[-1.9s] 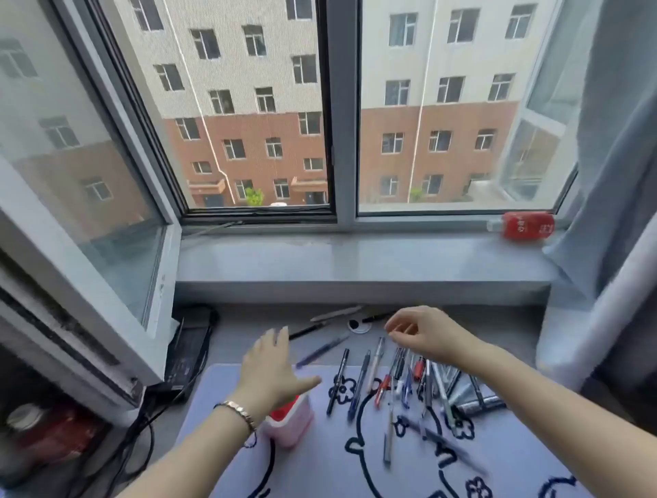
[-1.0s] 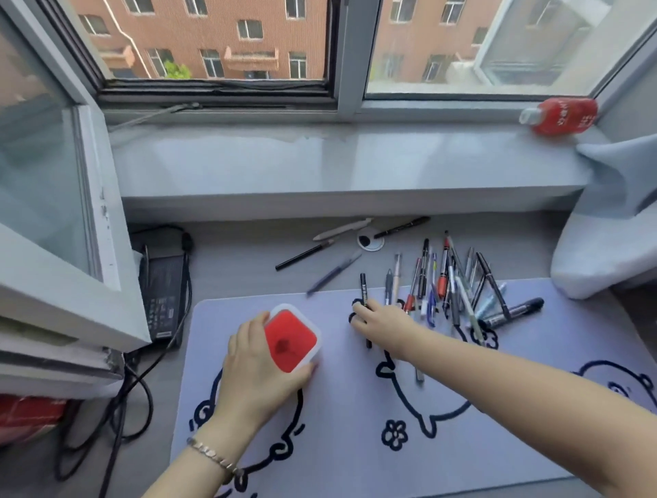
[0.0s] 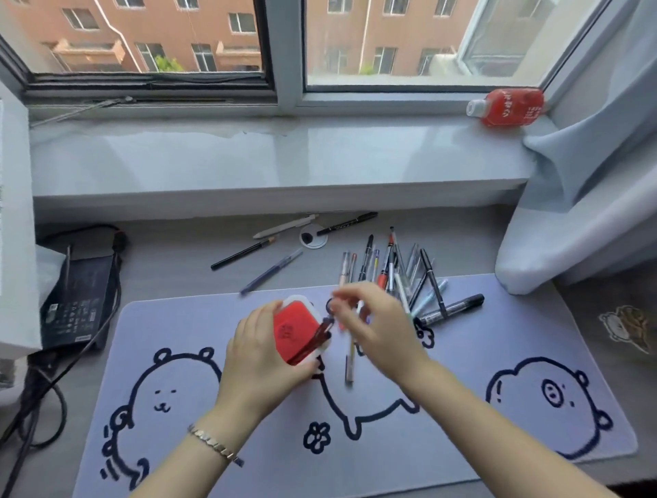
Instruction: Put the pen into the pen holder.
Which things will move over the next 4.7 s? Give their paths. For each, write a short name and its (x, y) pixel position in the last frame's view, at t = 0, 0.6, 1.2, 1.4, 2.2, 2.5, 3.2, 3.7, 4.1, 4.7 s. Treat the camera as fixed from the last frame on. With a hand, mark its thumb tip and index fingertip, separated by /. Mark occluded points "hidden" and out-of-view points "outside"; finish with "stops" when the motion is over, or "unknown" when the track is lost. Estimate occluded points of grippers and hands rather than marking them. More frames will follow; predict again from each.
white and red pen holder: (298, 331) (271, 323) (289, 323) (289, 323) (287, 332) (289, 330) (281, 332) (299, 333) (298, 335) (334, 302)
black gel pen: (308, 349) (266, 319) stops
dark blue-gray pen: (321, 331) (280, 310) (280, 310) (280, 310) (280, 310) (280, 310) (280, 310) (280, 310) (305, 314) (433, 258)
peach pen with clear cap: (344, 269) (332, 259) (361, 292) (326, 294) (313, 322) (310, 330) (341, 299) (321, 324) stops
red gel pen: (352, 269) (339, 296) (343, 318) (317, 358) (252, 340) (274, 346) stops
left hand: (323, 353)/(285, 296) (299, 345)/(260, 293) (325, 309)/(298, 269) (312, 289)/(320, 280) (278, 343)/(267, 310) (306, 361)/(262, 302) (302, 360)/(257, 300) (316, 364)/(280, 298) (318, 367)/(284, 303) (330, 337)/(315, 265)
right hand: (325, 306)/(325, 298) (333, 275)/(341, 272) (336, 289)/(318, 286) (304, 318)/(287, 322) (318, 323)/(307, 312) (336, 339)/(317, 295) (380, 259)/(372, 251) (325, 324)/(315, 328) (321, 297)/(311, 284) (332, 344)/(342, 252)

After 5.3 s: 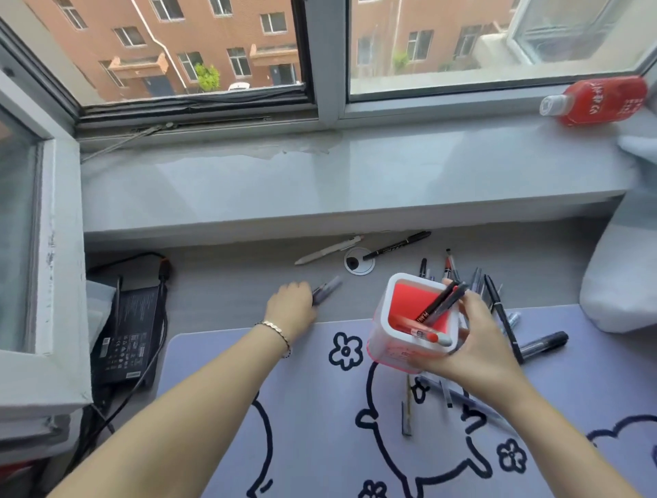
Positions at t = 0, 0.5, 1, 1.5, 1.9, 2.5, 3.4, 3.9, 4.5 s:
white and red pen holder: (416, 321) (401, 370) (432, 367) (480, 305) (498, 295) (486, 354) (365, 427) (334, 408) (350, 401)
slim black pen with copper band: (316, 299) (356, 312) (420, 290) (467, 274) (467, 274) (467, 274) hidden hidden hidden
blue pen with frosted cap: (324, 292) (332, 318) (405, 289) (460, 267) (460, 267) (460, 267) hidden hidden hidden
white pen: (330, 251) (330, 251) (330, 251) (350, 244) (397, 243) (380, 281) (334, 448) stops
thin black marker with white lettering: (396, 245) (396, 245) (396, 245) (396, 245) (418, 236) (376, 249) (348, 419) stops
gray-blue pen: (462, 400) (462, 400) (462, 400) (462, 400) (462, 400) (462, 400) (462, 400) (434, 406) (427, 349)
clear pen with gray cap: (407, 407) (407, 407) (407, 407) (407, 407) (407, 407) (407, 407) (407, 407) (407, 407) (412, 340)
left hand: (305, 301)/(301, 294) (385, 324)/(393, 323) (440, 333)/(459, 288) (333, 254)/(333, 243) (380, 252)/(378, 245) (385, 274)/(396, 248) (360, 472)/(372, 382) (358, 437)/(322, 358) (366, 427)/(341, 354)
right hand: (399, 362)/(422, 294) (379, 406)/(401, 337) (414, 411)/(436, 326) (452, 342)/(488, 283) (472, 331)/(504, 274) (461, 399)/(489, 324) (366, 465)/(373, 360) (443, 428)/(443, 420) (429, 363)/(424, 374)

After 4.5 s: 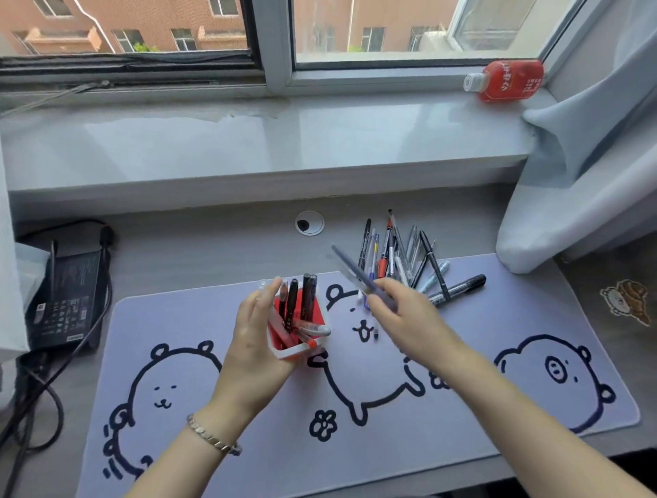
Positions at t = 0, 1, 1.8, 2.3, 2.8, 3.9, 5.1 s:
white and red pen holder: (298, 327) (331, 315) (333, 320) (335, 324) (335, 324) (335, 314) (331, 320)
gray-blue pen: (364, 278) (347, 283) hidden hidden hidden hidden hidden
cream click pen: (401, 270) (405, 269) (418, 255) (434, 240) (338, 304) (339, 304) hidden
gray pen with black cap: hidden hidden (389, 319) (304, 270) (327, 287) (329, 296) hidden
thick black marker: (457, 291) (457, 291) (457, 291) (457, 291) (457, 291) (455, 291) (339, 297)
black pen with silver band: (434, 265) (434, 265) (434, 265) (434, 265) (434, 265) (474, 270) (331, 295)
left hand: (313, 352)/(287, 284) (351, 341)/(315, 264) (366, 315)/(374, 286) (322, 288)/(328, 274) (321, 304)/(323, 289) (356, 341)/(313, 265) (354, 342)/(324, 283)
right hand: (366, 289)/(363, 301) (400, 273)/(416, 273) (363, 327)/(398, 340) (422, 235)/(409, 231) (337, 307)/(333, 278) (457, 282)/(462, 303) (338, 294)/(332, 255)

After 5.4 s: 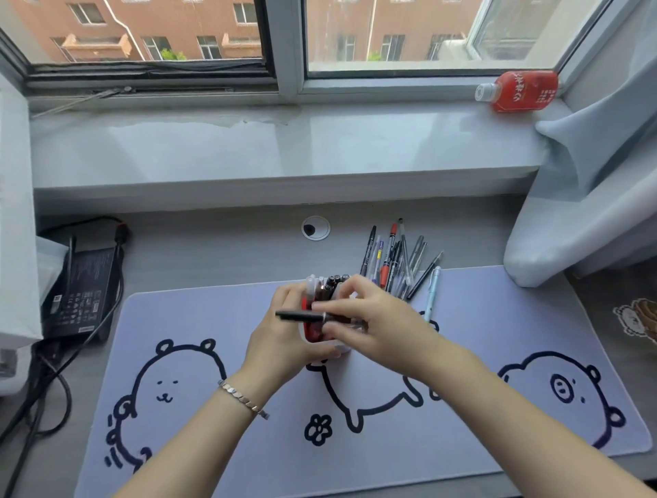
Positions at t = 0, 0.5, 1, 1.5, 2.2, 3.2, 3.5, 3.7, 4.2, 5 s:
thick black marker: (324, 294) (312, 308) (312, 308) (312, 308) (312, 308) (312, 308) (312, 308) (312, 308) (312, 308) hidden
black pen with silver band: (318, 317) (382, 265) hidden hidden hidden hidden hidden hidden hidden hidden
light blue pen: (432, 293) (432, 293) (432, 293) (420, 307) (393, 287) hidden hidden hidden hidden hidden
dark pen with clear tip: (424, 276) (424, 276) (424, 276) (423, 275) (415, 246) hidden hidden hidden hidden hidden
gray barrel pen: (414, 261) (414, 261) (414, 261) (414, 261) (414, 261) (414, 261) (414, 261) (403, 276) (419, 233) (356, 330)
left hand: (347, 347)/(324, 292) (354, 349)/(321, 291) (345, 343)/(318, 289) (348, 348)/(320, 292) (348, 348)/(320, 289) (342, 342)/(314, 294) (356, 347)/(321, 294) (352, 349)/(324, 298) (349, 349)/(326, 290) (342, 295)/(337, 286)
right hand: (321, 322)/(307, 300) (374, 264)/(374, 251) (325, 331)/(323, 287) (418, 271)/(432, 274) (407, 245)/(405, 237) (314, 326)/(324, 286) (402, 241)/(404, 237) (409, 262)/(411, 263) (418, 253)/(417, 247) (365, 309)/(351, 329)

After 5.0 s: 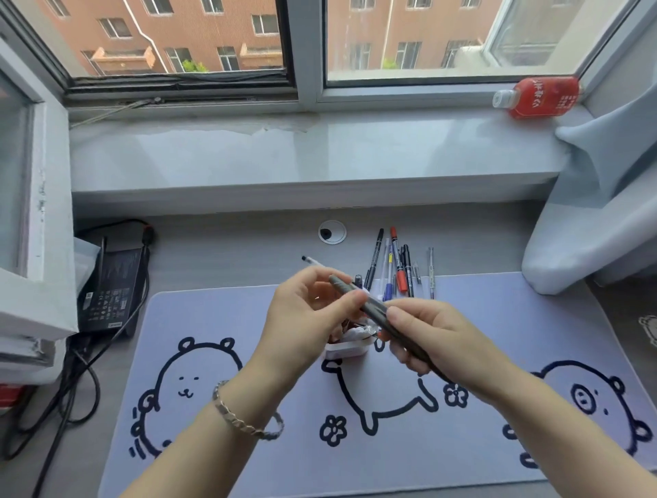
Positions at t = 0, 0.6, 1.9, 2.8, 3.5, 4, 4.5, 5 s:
white and red pen holder: (348, 337) (348, 337) (355, 326) (523, 297) (491, 328) (497, 334) (483, 327) (367, 295)
gray barrel pen: (385, 320) (289, 313) hidden hidden hidden hidden hidden hidden
black and clear pen: (374, 259) (374, 259) (374, 259) (398, 247) (520, 325) hidden hidden hidden
left hand: (361, 295)/(357, 286) (261, 308)/(260, 309) (298, 314)/(312, 314) (365, 283)/(366, 279) (465, 309)/(453, 306) (506, 328)/(501, 283) (499, 363)/(470, 276) (391, 323)/(330, 248)
right hand: (383, 310)/(370, 329) (360, 275)/(376, 307) (343, 358)/(363, 286) (496, 324)/(527, 267) (466, 354)/(490, 303) (464, 356)/(479, 302) (512, 318)/(484, 291) (445, 292)/(429, 284)

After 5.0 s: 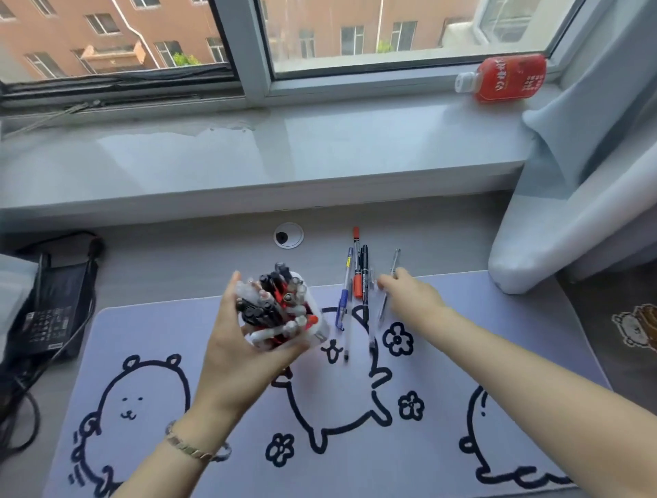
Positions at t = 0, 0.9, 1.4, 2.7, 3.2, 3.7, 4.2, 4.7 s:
white and red pen holder: (285, 316) (277, 328) (285, 350) (286, 357) (281, 339) (283, 340) (277, 341) (273, 348)
clear gel pen: (390, 282) (391, 296) (347, 287) (310, 336) hidden hidden hidden hidden
slim black marker: (364, 274) (364, 274) (364, 274) (364, 274) (364, 274) (373, 250) (375, 259) (311, 306)
red-capped marker: (357, 263) (357, 263) (357, 263) (357, 263) (357, 263) (357, 263) (352, 254) (328, 325)
left hand: (314, 345)/(251, 264) (316, 346)/(270, 268) (284, 318)/(288, 290) (285, 311)/(290, 288) (308, 368)/(260, 288) (306, 355)/(268, 293) (303, 357)/(268, 290) (292, 381)/(254, 288)
right hand: (402, 296)/(387, 288) (384, 319)/(395, 323) (313, 296)/(313, 293) (324, 318)/(312, 317) (315, 335)/(296, 311) (374, 265)/(375, 267) (361, 263)/(368, 274) (311, 324)/(317, 329)

